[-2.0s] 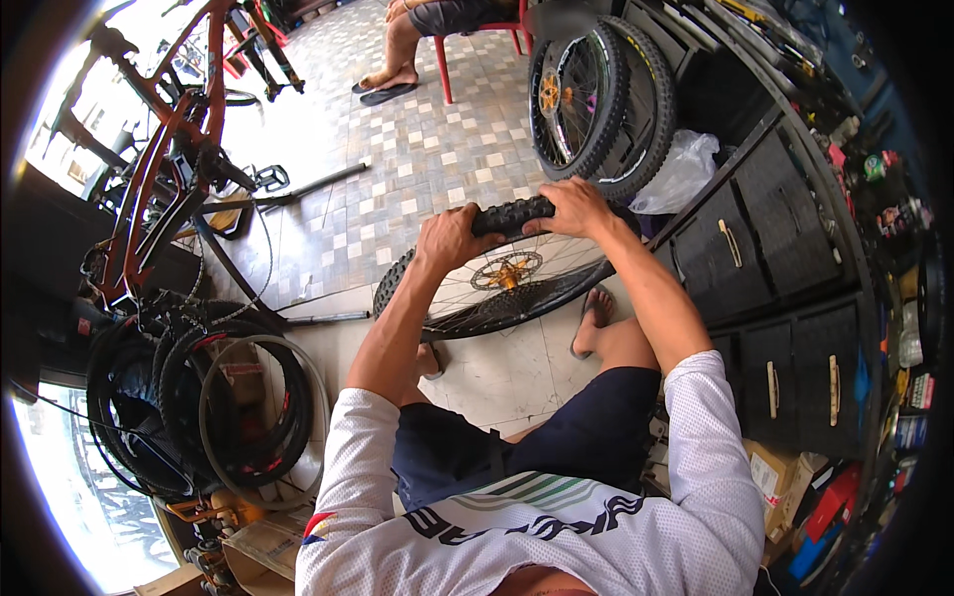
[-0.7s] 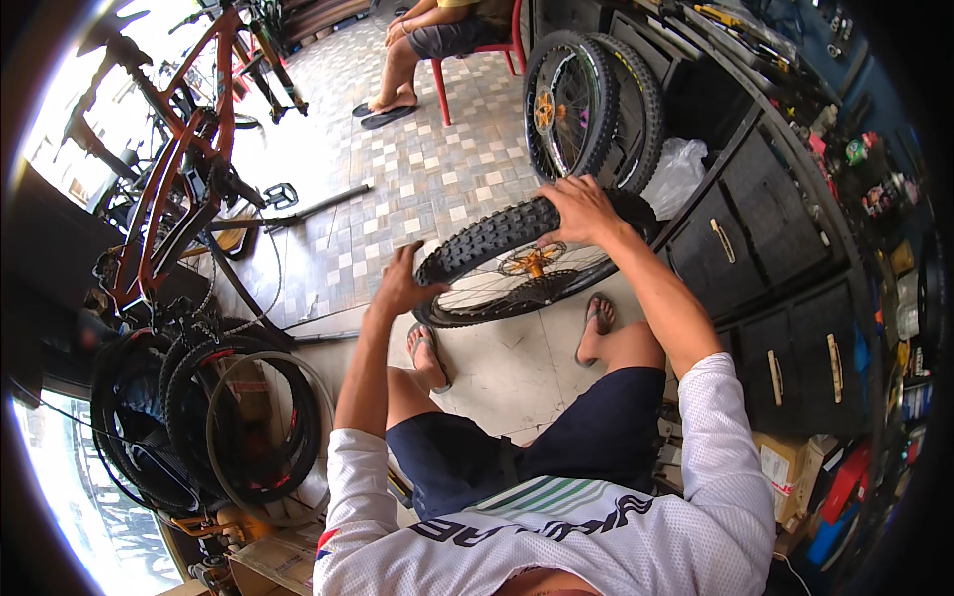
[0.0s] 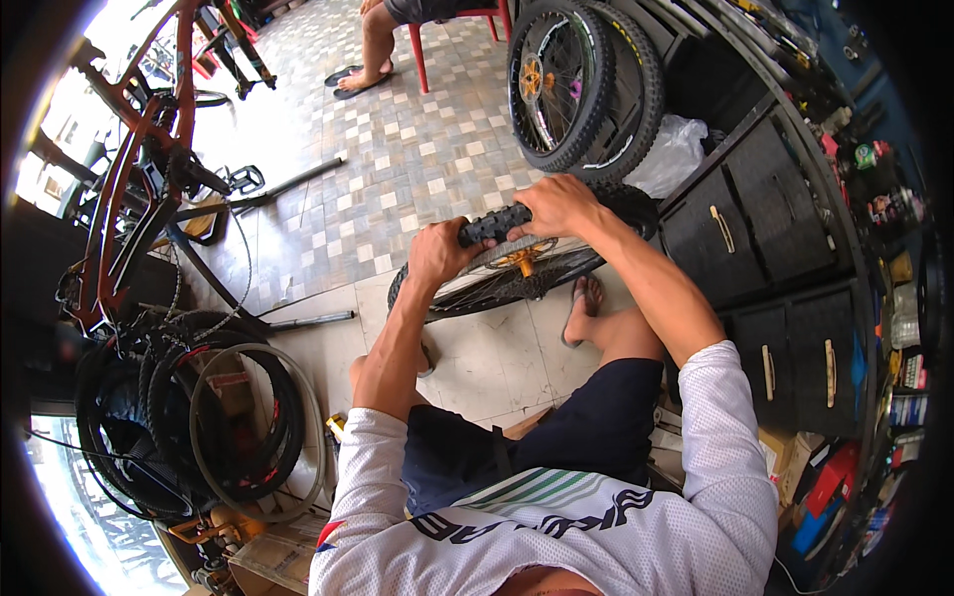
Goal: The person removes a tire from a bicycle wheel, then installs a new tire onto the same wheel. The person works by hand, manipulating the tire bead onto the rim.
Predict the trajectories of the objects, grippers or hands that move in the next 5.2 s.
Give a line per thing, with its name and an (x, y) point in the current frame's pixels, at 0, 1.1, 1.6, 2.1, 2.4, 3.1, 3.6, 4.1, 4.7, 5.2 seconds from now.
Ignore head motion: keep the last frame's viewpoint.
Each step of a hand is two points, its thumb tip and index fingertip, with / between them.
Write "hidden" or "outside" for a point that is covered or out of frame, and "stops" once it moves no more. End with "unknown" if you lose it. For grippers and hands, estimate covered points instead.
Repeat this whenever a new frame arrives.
spoked bicycle wheel with gold hub: (523, 259) (475, 270) (475, 251) (507, 271) (482, 269) (465, 262) (425, 269) (430, 259) (447, 265) (410, 274)
black knobby tire with blue label: (522, 246) (482, 254) (475, 227) (510, 255) (482, 251) (467, 243) (435, 260) (439, 250) (452, 259) (450, 277)
left hand: (492, 248)/(466, 232) (436, 251)/(416, 231) (344, 246)/(321, 203) (420, 262)/(400, 224) (402, 264)/(371, 212) (359, 225)/(346, 190) (436, 263)/(435, 265) (480, 253)/(476, 239) (506, 277)/(491, 260) (443, 299)/(425, 299)
right hand: (514, 244)/(529, 207) (575, 250)/(575, 188) (532, 221)/(538, 171) (518, 253)/(521, 178) (548, 252)/(567, 194) (560, 268)/(578, 214) (449, 266)/(480, 253) (474, 228)/(502, 222) (506, 243)/(523, 238) (496, 262)/(507, 269)

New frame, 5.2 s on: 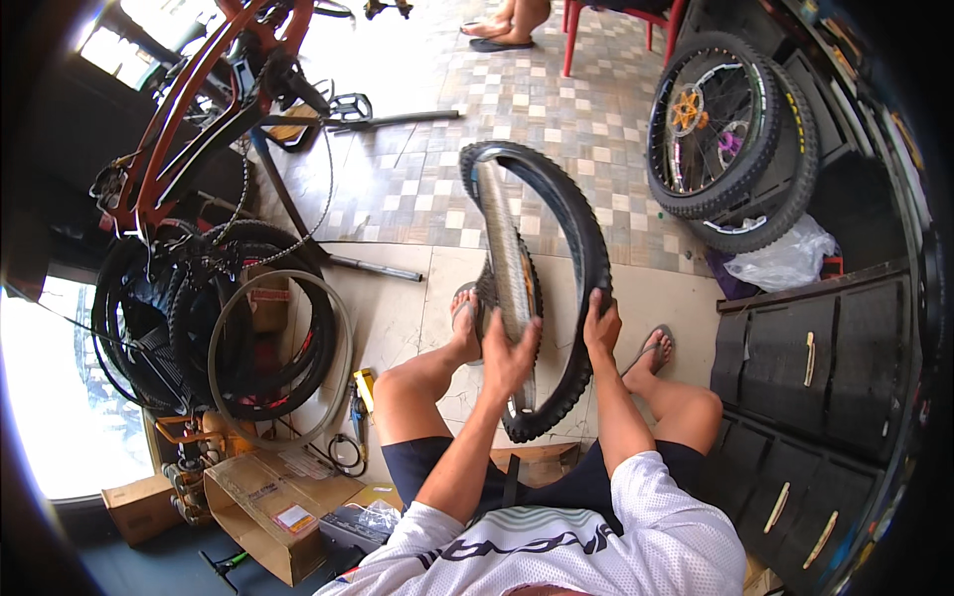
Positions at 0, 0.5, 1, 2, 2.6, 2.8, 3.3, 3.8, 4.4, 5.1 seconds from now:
spoked bicycle wheel with gold hub: (508, 283) (495, 284) (505, 274) (565, 318) (566, 323) (559, 321) (558, 327) (558, 340) (555, 354) (557, 350)
black knobby tire with blue label: (540, 288) (565, 281) (677, 254) (721, 283) (723, 354) (731, 366) (734, 373) (738, 386) stops
left hand: (535, 325)/(513, 314) (477, 295)/(465, 293) (489, 284)/(476, 289) (562, 314)/(550, 309) (567, 307)/(556, 306) (558, 302)/(548, 304) (572, 316)/(561, 309) (573, 351)/(561, 339) (566, 411)/(554, 396) (570, 415)/(557, 400)
right hand: (593, 295)/(598, 303) (613, 252)/(646, 257) (754, 228)/(780, 215) (783, 294)/(809, 287) (787, 371)/(811, 370) (792, 389)/(815, 390) (793, 420)/(820, 420) (745, 402)/(781, 388) (574, 254)/(593, 237) (562, 249)/(578, 239)

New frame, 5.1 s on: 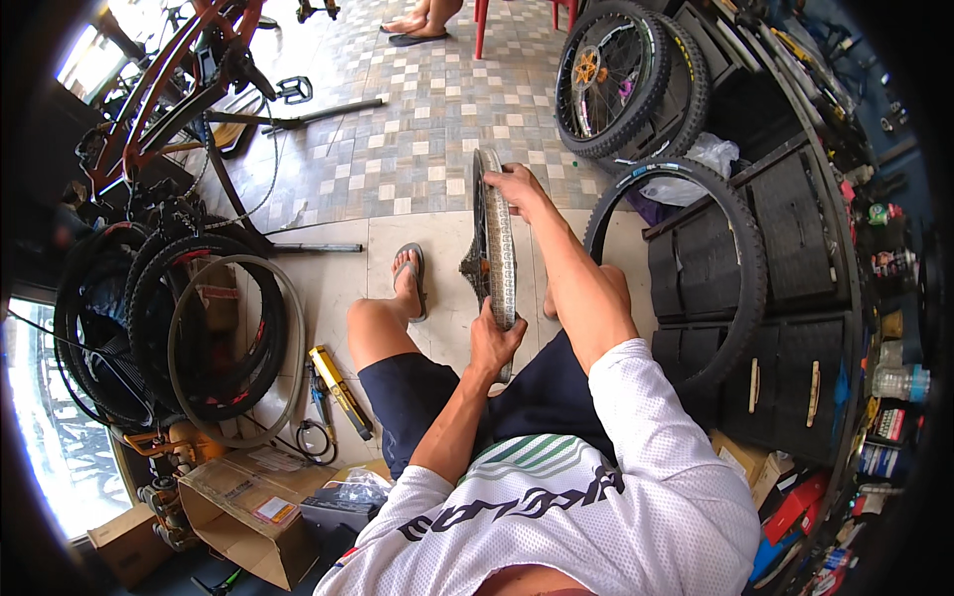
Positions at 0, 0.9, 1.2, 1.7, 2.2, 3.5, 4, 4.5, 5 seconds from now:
spoked bicycle wheel with gold hub: (493, 262) (485, 256) (492, 250) (492, 237) (489, 221) (505, 229) (501, 250) stops
left hand: (518, 318)/(503, 308) (521, 284)/(503, 272) (525, 264)/(504, 252) (538, 258)/(512, 222) (459, 217)/(439, 167) (471, 339)/(458, 322) (489, 220)/(487, 192) (503, 204)/(504, 196) (497, 197)/(496, 195)
right hand: (483, 175)/(497, 170) (479, 215)/(505, 188) (491, 228)/(519, 194) (489, 207)/(510, 173) (495, 199)/(488, 162) (480, 234)/(507, 220) (461, 300)/(487, 275) stops

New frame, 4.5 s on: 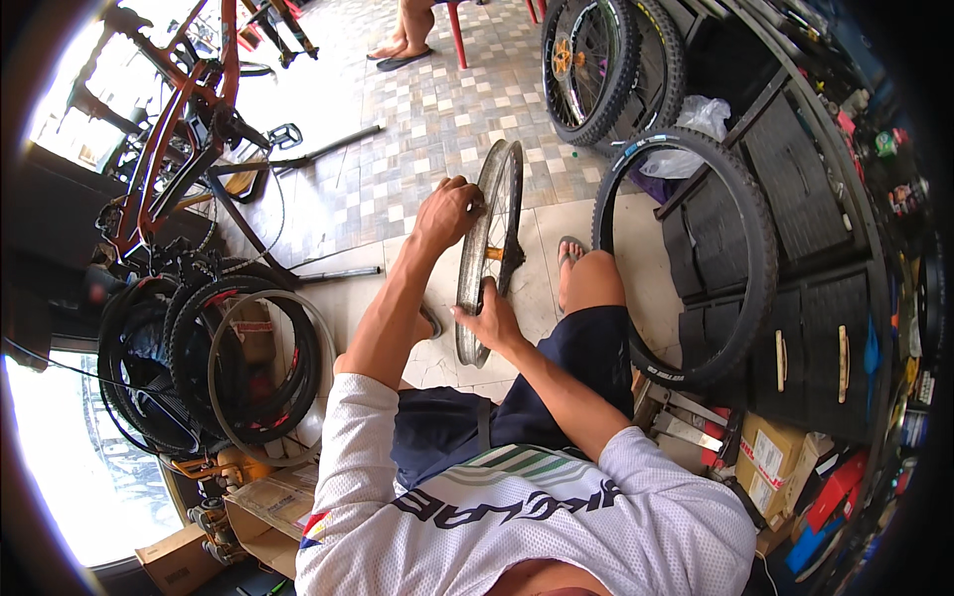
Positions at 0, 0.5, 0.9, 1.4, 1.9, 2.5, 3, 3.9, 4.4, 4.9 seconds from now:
spoked bicycle wheel with gold hub: (490, 252) (489, 251) (484, 251) (487, 254) (482, 256) (481, 254) (482, 255) (485, 255) (465, 258) (446, 256)
left hand: (479, 210)/(480, 202) (474, 204)/(474, 202) (423, 181)/(419, 184) (352, 260)/(344, 239) (470, 215)/(460, 234) (462, 217)/(463, 208) (464, 222)/(459, 220) (440, 227)/(441, 235) (425, 236)/(431, 252) (380, 253)/(387, 267)
right hand: (453, 309)/(481, 282) (452, 313)/(481, 284) (455, 314)/(482, 288) (451, 320)/(477, 291) (453, 326)/(474, 299) (452, 326)/(474, 296) (450, 326)/(474, 294) (451, 328)/(472, 298) (448, 247)/(443, 252) (395, 253)/(387, 269)

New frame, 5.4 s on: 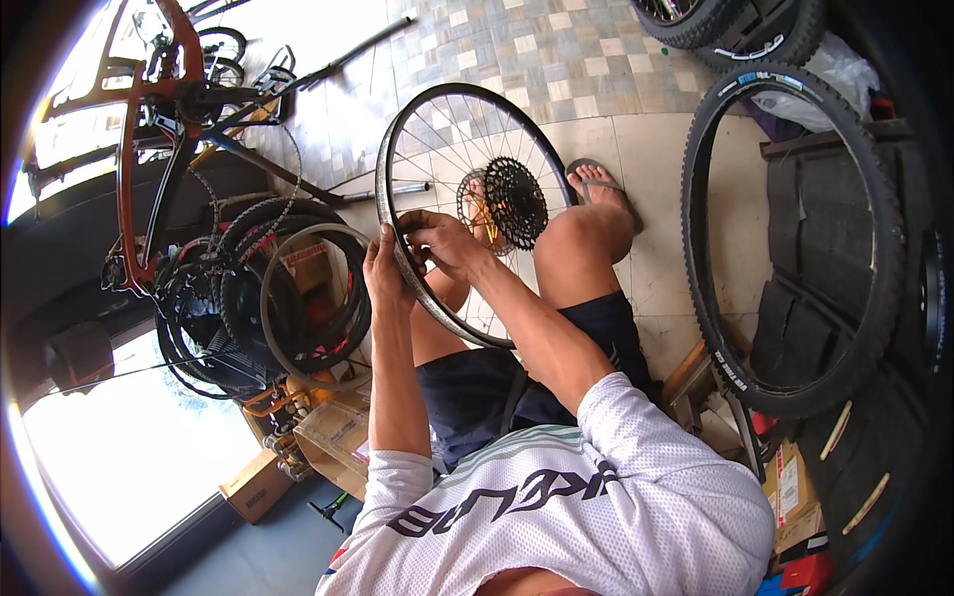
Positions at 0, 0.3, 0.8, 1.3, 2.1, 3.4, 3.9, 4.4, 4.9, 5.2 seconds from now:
spoked bicycle wheel with gold hub: (481, 213) (485, 214) (488, 215) (493, 217) (517, 215) (521, 221) (525, 220) (525, 224) (517, 231) (516, 231)
left hand: (382, 225)/(395, 236) (385, 225)/(400, 235) (398, 219)/(410, 230) (412, 209)/(420, 225) (475, 178)/(470, 207) (509, 173)/(499, 192) (505, 181)/(494, 199) (503, 187)/(495, 205) (481, 181)/(479, 189) (491, 139)/(487, 134)
right hand: (404, 224)/(394, 229) (405, 221)/(399, 234) (420, 221)/(409, 227) (438, 213)/(425, 218) (492, 185)/(478, 186) (519, 175)/(496, 171) (518, 174)/(498, 174) (514, 193)/(494, 176) (513, 210)/(492, 192) (489, 232)/(474, 217)

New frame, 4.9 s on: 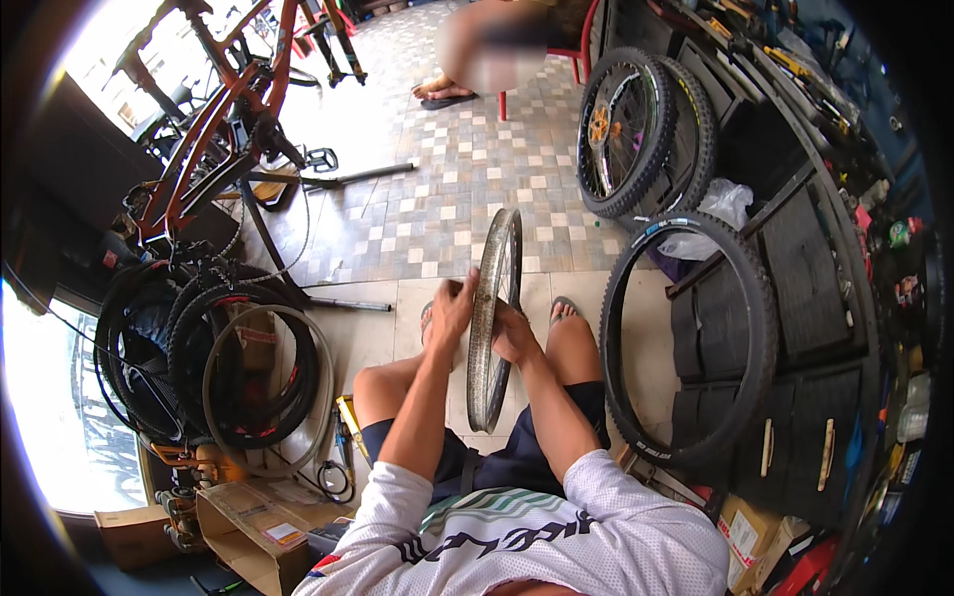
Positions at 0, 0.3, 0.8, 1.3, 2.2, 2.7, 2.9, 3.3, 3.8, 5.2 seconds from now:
left hand: (481, 274)/(471, 286) (489, 252)/(482, 253) (478, 243)/(466, 265) (449, 246)/(456, 263) (484, 334)/(465, 297) (496, 333)/(474, 291) (496, 334)/(477, 296) (501, 334)/(475, 294) (498, 330)/(477, 293) (483, 338)/(468, 301)
right hand: (495, 303)/(479, 291) (476, 313)/(465, 304) (466, 321)/(454, 319) (469, 317)/(462, 311) (489, 299)/(477, 292) (489, 300)/(477, 295) (486, 309)/(478, 296) (498, 297)/(485, 292) (499, 298)/(485, 290) (485, 302)/(478, 300)

